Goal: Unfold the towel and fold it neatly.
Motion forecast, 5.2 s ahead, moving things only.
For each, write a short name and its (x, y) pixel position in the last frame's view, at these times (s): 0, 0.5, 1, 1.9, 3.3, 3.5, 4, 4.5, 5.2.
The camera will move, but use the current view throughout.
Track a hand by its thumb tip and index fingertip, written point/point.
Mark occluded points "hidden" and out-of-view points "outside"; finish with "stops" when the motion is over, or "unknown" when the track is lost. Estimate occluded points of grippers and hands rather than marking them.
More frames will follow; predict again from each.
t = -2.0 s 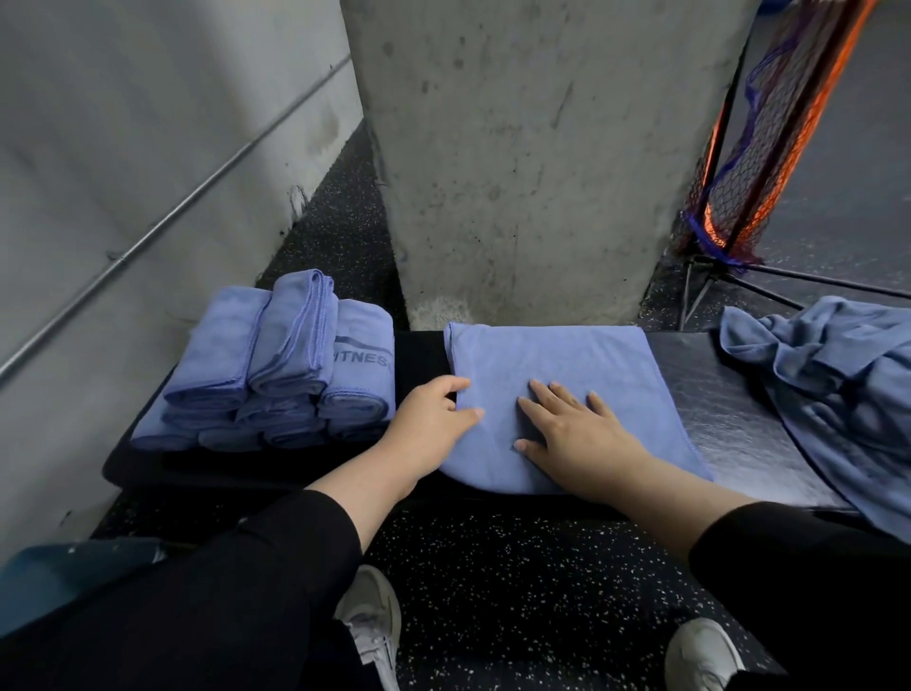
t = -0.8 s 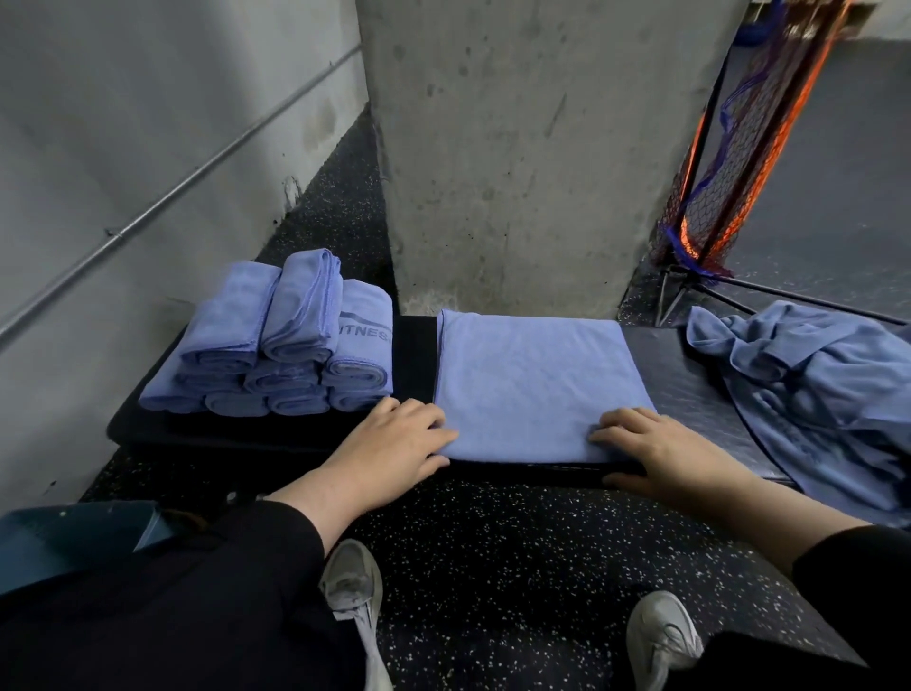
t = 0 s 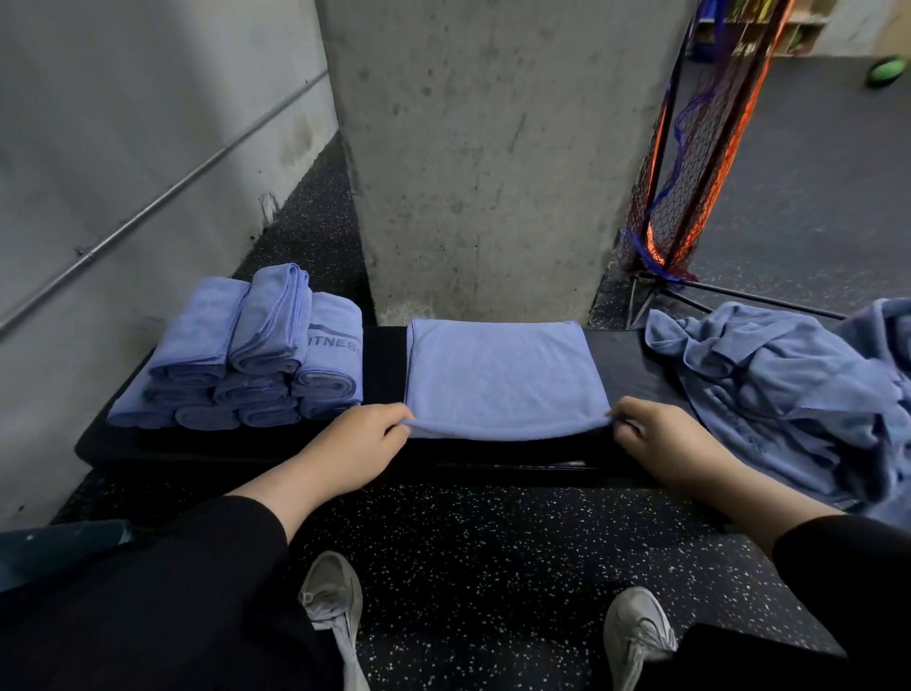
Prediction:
blue fitness towel: (503, 380) (499, 403) (505, 377) (495, 386) (496, 370) (501, 372) (507, 359) (503, 398) (492, 392)
left hand: (404, 425)/(402, 442) (389, 387)/(384, 408) (397, 323)/(403, 335) (460, 351)/(460, 343) (439, 386)/(452, 361) (439, 389)/(454, 383) (453, 396)/(457, 383) (473, 385)/(471, 396) (453, 348)/(447, 339)
right hand: (619, 430)/(612, 433) (584, 435)/(581, 413) (605, 346)/(591, 348) (520, 373)/(527, 343) (508, 378)/(502, 374) (493, 455)/(486, 422) (521, 377)/(538, 393) (536, 402)/(532, 406) (523, 353)/(550, 354)

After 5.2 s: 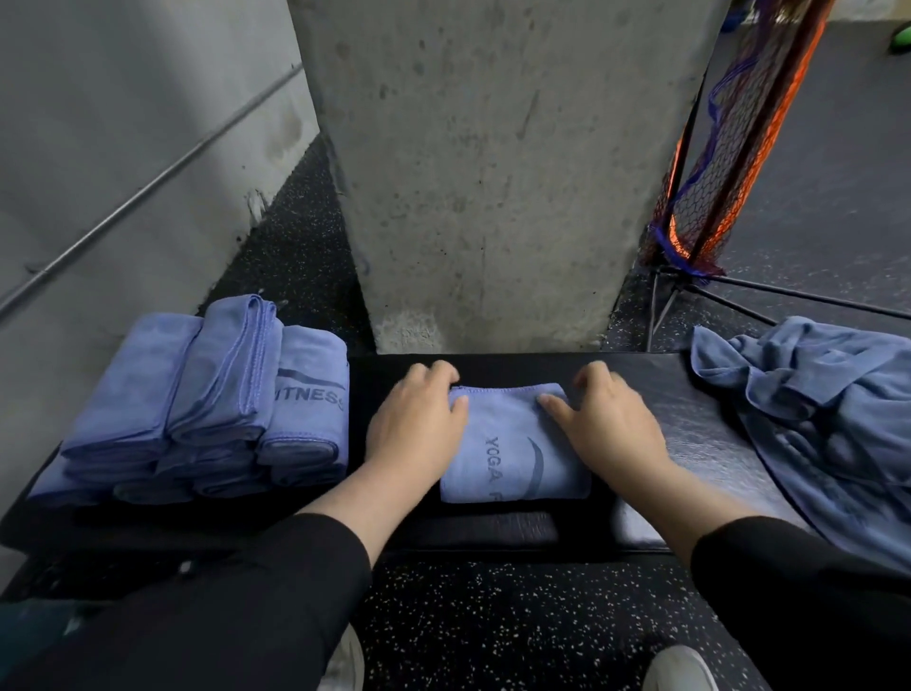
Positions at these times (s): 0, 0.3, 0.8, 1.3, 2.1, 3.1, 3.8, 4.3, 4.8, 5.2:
blue fitness towel: (510, 445) (507, 442) (521, 443) (511, 444) (514, 433) (501, 351) (437, 339) (411, 402) (394, 398) (373, 407)
left hand: (460, 392)/(452, 379) (496, 447)/(494, 403) (497, 451)/(490, 403) (487, 479)/(456, 475) (496, 462)/(484, 392) (445, 400)/(423, 379) (340, 396)/(331, 402) (345, 446)/(359, 445) (364, 452)/(367, 454) (464, 378)/(473, 364)
right hand: (547, 393)/(579, 393) (519, 443)/(511, 406) (546, 494)/(541, 443) (550, 504)/(555, 464) (533, 477)/(528, 406) (515, 321)/(501, 320) (416, 338)/(407, 339) (398, 396)/(417, 409) (411, 354)/(425, 391) (513, 347)/(519, 369)

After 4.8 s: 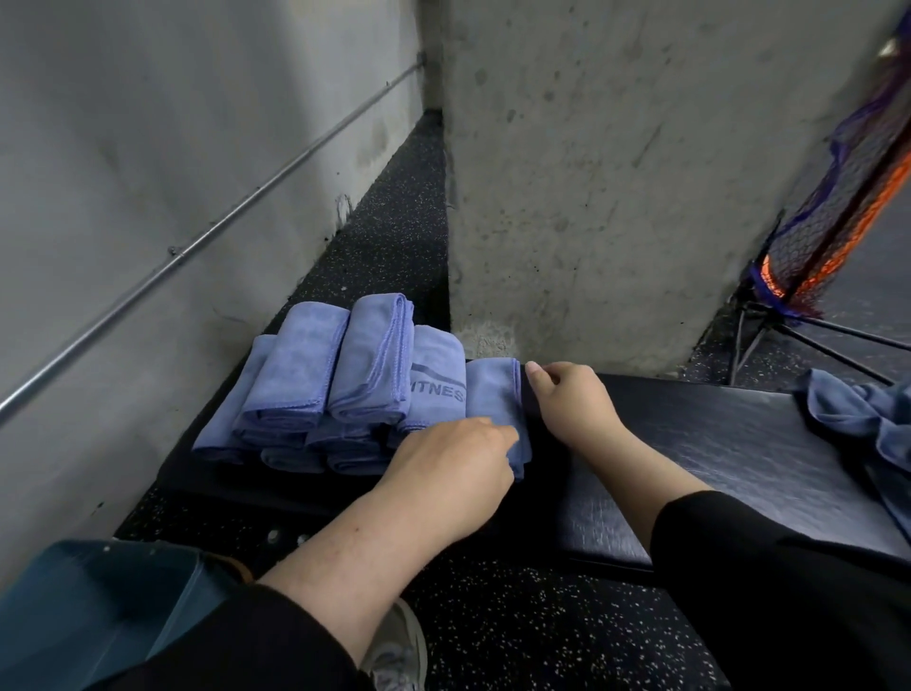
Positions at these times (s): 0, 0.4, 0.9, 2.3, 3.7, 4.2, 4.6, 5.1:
left hand: (502, 450)/(501, 452) (609, 393)/(611, 380) (823, 416)/(809, 416) outside outside outside outside outside
right hand: (532, 364)/(546, 400) (651, 368)/(650, 390) outside outside outside outside outside outside

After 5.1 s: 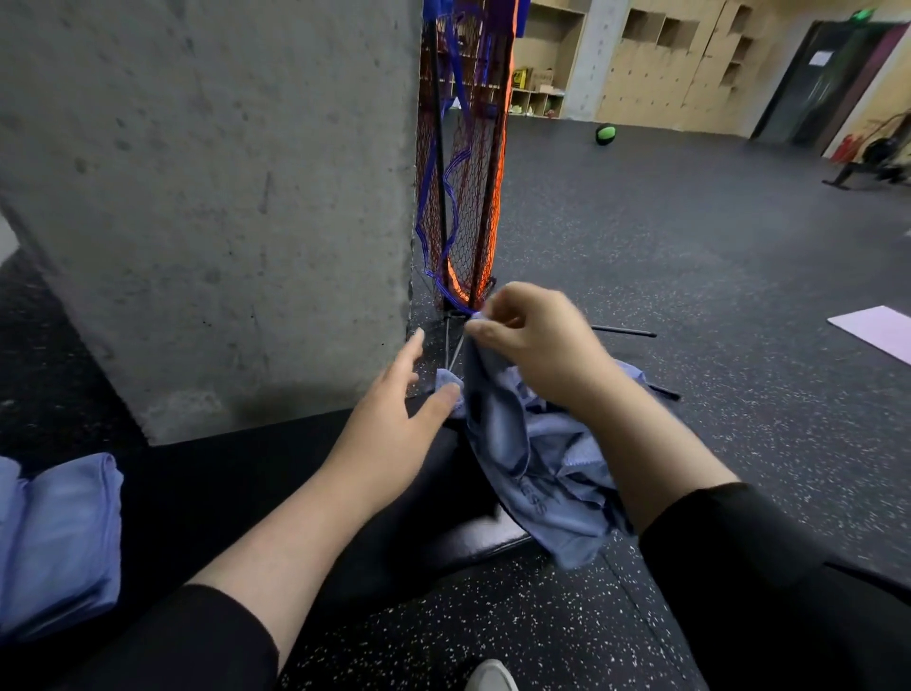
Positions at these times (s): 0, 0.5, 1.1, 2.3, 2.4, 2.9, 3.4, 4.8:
blue fitness towel: (495, 406) (463, 427) (450, 439) (359, 342) (358, 360) (286, 337) (318, 411) (263, 531)
crumpled blue towel: (572, 456) (572, 456) (572, 456) (509, 376) (494, 406) (455, 423) (533, 373) (527, 402)
left hand: (450, 386)/(424, 327) (399, 369)/(418, 380) (379, 349)/(393, 380) (296, 275)/(332, 284) (303, 292)/(322, 299) (196, 244)/(215, 263) (280, 317)/(298, 329) (182, 410)/(206, 406)
right hand: (468, 325)/(488, 329) (470, 347)/(472, 335) (522, 399)/(516, 368) (559, 349)/(544, 314) (558, 384)/(539, 366) (511, 408)/(539, 396) (629, 290)/(615, 261) (225, 458)/(252, 382)

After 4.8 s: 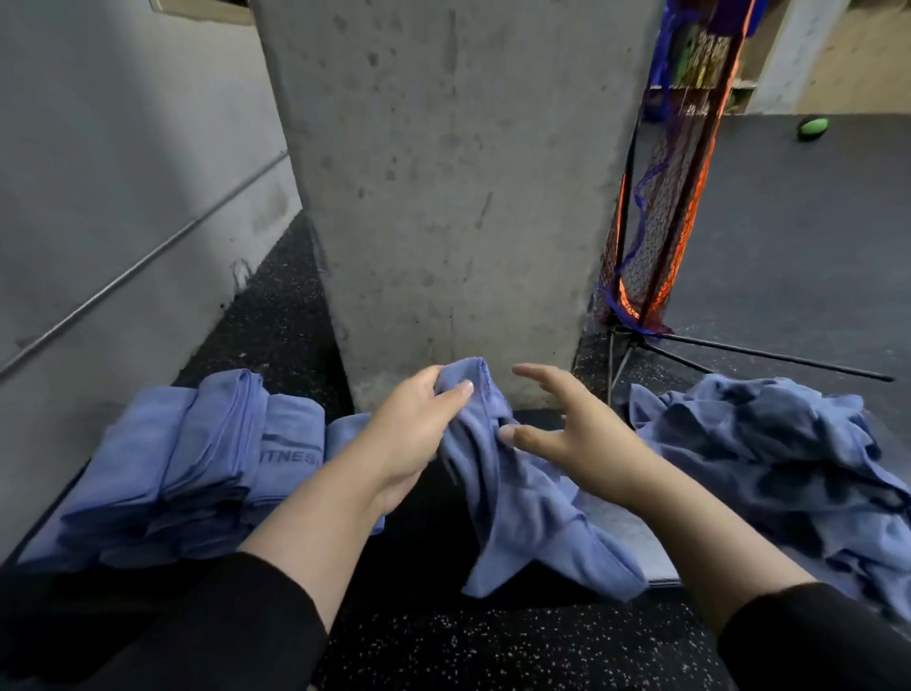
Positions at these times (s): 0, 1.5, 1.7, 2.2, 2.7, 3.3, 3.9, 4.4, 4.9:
blue fitness towel: (520, 499) (507, 475) (516, 482) (515, 444) (535, 432) (509, 424) (511, 476) (507, 436) (527, 420)
left hand: (466, 388)/(477, 387) (476, 373)/(476, 393) (490, 365)/(490, 385) (479, 378)/(476, 394) (381, 363)/(395, 385) (422, 341)/(438, 354) (453, 448)/(459, 431) (451, 369)/(415, 361) (480, 384)/(486, 407)
right hand: (497, 432)/(509, 373) (507, 386)/(508, 357) (497, 392)/(499, 384) (572, 323)/(584, 360) (670, 332)/(652, 362) (606, 327)/(596, 342) (554, 454)/(580, 460) (587, 360)/(585, 373) (564, 360)/(559, 380)

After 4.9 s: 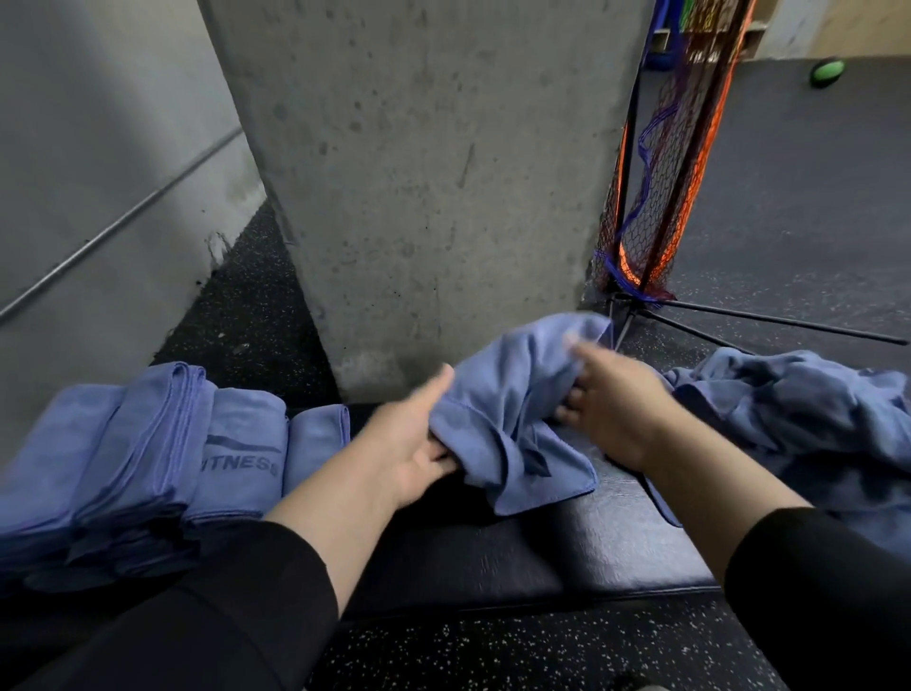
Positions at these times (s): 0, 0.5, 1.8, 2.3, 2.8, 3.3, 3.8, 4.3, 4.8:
blue fitness towel: (515, 410) (515, 426) (492, 428) (478, 427) (487, 426) (500, 429) (509, 438) (511, 436) (535, 468)
left hand: (460, 370)/(469, 395) (483, 388)/(465, 400) (419, 375)/(435, 369) (409, 351)/(424, 358) (408, 348)/(420, 360) (380, 336)/(403, 354) (390, 334)/(406, 347) (387, 375)/(407, 371) (427, 420)/(435, 395)
right hand: (558, 340)/(552, 363) (577, 359)/(568, 365) (554, 393)/(533, 394) (542, 385)/(550, 338) (597, 369)/(577, 359) (618, 357)/(600, 335) (583, 372)/(572, 338) (629, 403)/(602, 376) (617, 467)/(604, 460)

